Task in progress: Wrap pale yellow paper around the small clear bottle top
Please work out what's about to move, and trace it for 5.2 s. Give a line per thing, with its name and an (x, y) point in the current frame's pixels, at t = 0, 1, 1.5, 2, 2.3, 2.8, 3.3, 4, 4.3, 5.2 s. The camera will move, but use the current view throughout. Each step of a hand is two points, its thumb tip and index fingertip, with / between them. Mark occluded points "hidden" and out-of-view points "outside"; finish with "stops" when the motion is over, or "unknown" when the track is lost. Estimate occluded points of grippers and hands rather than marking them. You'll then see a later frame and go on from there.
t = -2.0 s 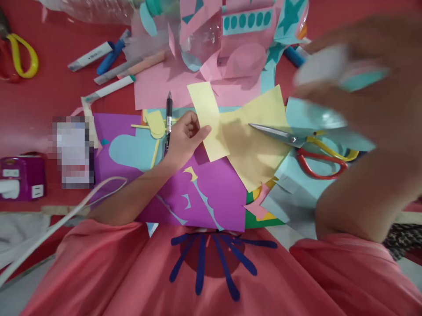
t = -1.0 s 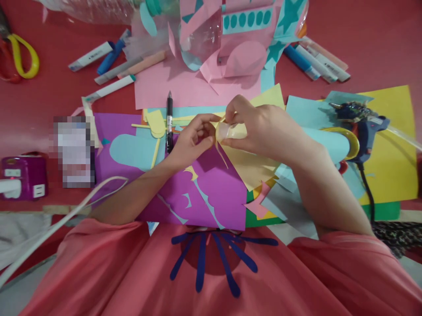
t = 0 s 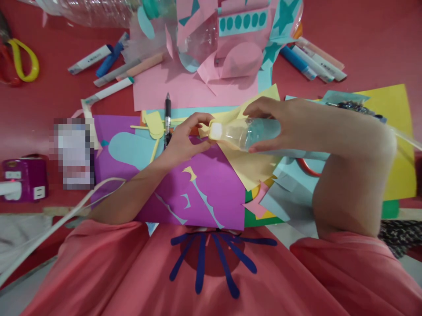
pale yellow paper strip: (210, 132) (198, 142) (198, 140) (196, 139) (195, 139) (195, 139) (195, 139) (195, 138) (196, 139) (203, 132)
small clear bottle with white cap and light blue paper wrap: (254, 134) (242, 136) (238, 133) (238, 133) (237, 134) (234, 135) (234, 134) (234, 134) (234, 134) (241, 129)
left hand: (219, 144)/(213, 126) (222, 154)/(225, 126) (223, 151)/(223, 124) (223, 153)/(222, 123) (223, 153)/(221, 121) (221, 152)/(218, 122) (222, 152)/(217, 124) (224, 152)/(218, 125) (225, 153)/(218, 124) (200, 124)/(204, 121)
right hand: (245, 145)/(241, 122) (234, 149)/(229, 137) (229, 151)/(221, 122) (224, 151)/(221, 125) (225, 151)/(221, 123) (223, 149)/(222, 123) (222, 148)/(221, 121) (222, 147)/(223, 125) (221, 148)/(221, 123) (223, 143)/(227, 122)

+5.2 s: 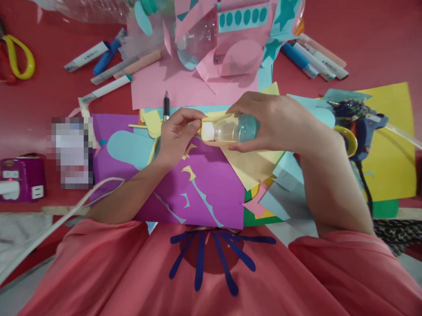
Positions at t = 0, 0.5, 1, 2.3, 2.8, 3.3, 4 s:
small clear bottle with white cap and light blue paper wrap: (241, 128) (241, 132) (250, 124) (249, 123) (246, 126) stops
left hand: (199, 124)/(203, 120) (200, 127)/(201, 128) (201, 128)/(210, 125) (211, 141)/(205, 134) (215, 142)/(202, 141) (212, 138)/(202, 141) (209, 137)/(201, 141)
right hand: (222, 142)/(226, 121) (227, 147)/(224, 121) (234, 143)/(231, 121) (233, 140)/(231, 116) (227, 141)/(230, 114) stops

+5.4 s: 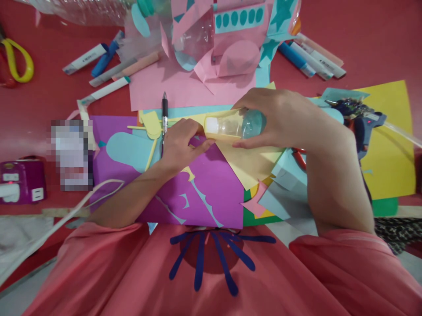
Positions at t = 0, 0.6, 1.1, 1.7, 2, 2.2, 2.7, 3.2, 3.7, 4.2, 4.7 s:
left hand: (214, 144)/(200, 138) (213, 139)/(203, 138) (214, 143)/(205, 135) (207, 135)/(205, 138) (207, 135)/(202, 141) (207, 135)/(201, 143) (206, 138)/(199, 147) (202, 122)/(198, 134) (207, 124)/(194, 136) (209, 123)/(199, 136) (206, 122)/(197, 135)
right hand: (228, 141)/(228, 116) (232, 139)/(229, 118) (232, 141)/(231, 121) (231, 138)/(231, 117) (232, 138)/(232, 117) (231, 139)/(232, 118) (232, 140)/(231, 116) (230, 139)/(229, 115) (230, 136)/(228, 113) (234, 134)/(231, 112) (233, 132)/(227, 116)

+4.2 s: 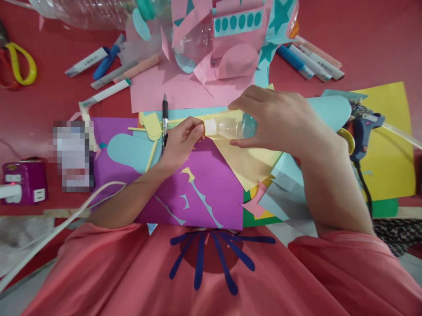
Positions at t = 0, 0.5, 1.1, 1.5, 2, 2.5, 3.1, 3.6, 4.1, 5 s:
small clear bottle with white cap and light blue paper wrap: (243, 125) (241, 125) (238, 129) (235, 131) (239, 125) (238, 126) (237, 128) (236, 130) (236, 130) (239, 125)
left hand: (209, 125)/(199, 137) (206, 123)/(197, 136) (203, 124)/(198, 129) (198, 128)/(191, 131) (210, 126)/(199, 129) (209, 126)/(202, 128) (205, 122)/(198, 131) (203, 126)/(197, 131) (206, 125)/(196, 132) (209, 128)/(202, 129)
right hand: (234, 136)/(230, 113) (232, 133)/(227, 118) (228, 134)/(221, 117) (227, 135)/(219, 121) (228, 136)/(221, 115) (228, 135)/(221, 115) (227, 137)/(221, 118) (227, 135)/(223, 120) (227, 136)/(222, 121) (229, 135)/(225, 116)

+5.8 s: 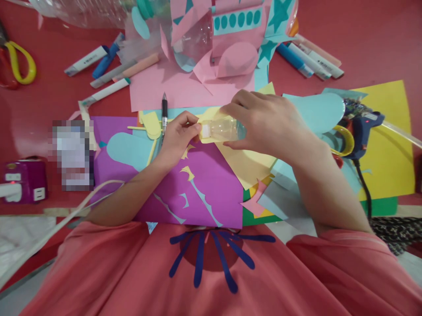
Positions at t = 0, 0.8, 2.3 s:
pale yellow paper strip: (200, 131) (204, 120) (209, 132)
small clear bottle with white cap and light blue paper wrap: (236, 129) (239, 123) (241, 121)
left hand: (205, 125)/(194, 131) (212, 128)/(204, 126) (209, 128)/(205, 118)
right hand: (227, 134)/(221, 119) (230, 132)/(226, 113) (233, 134)/(226, 107)

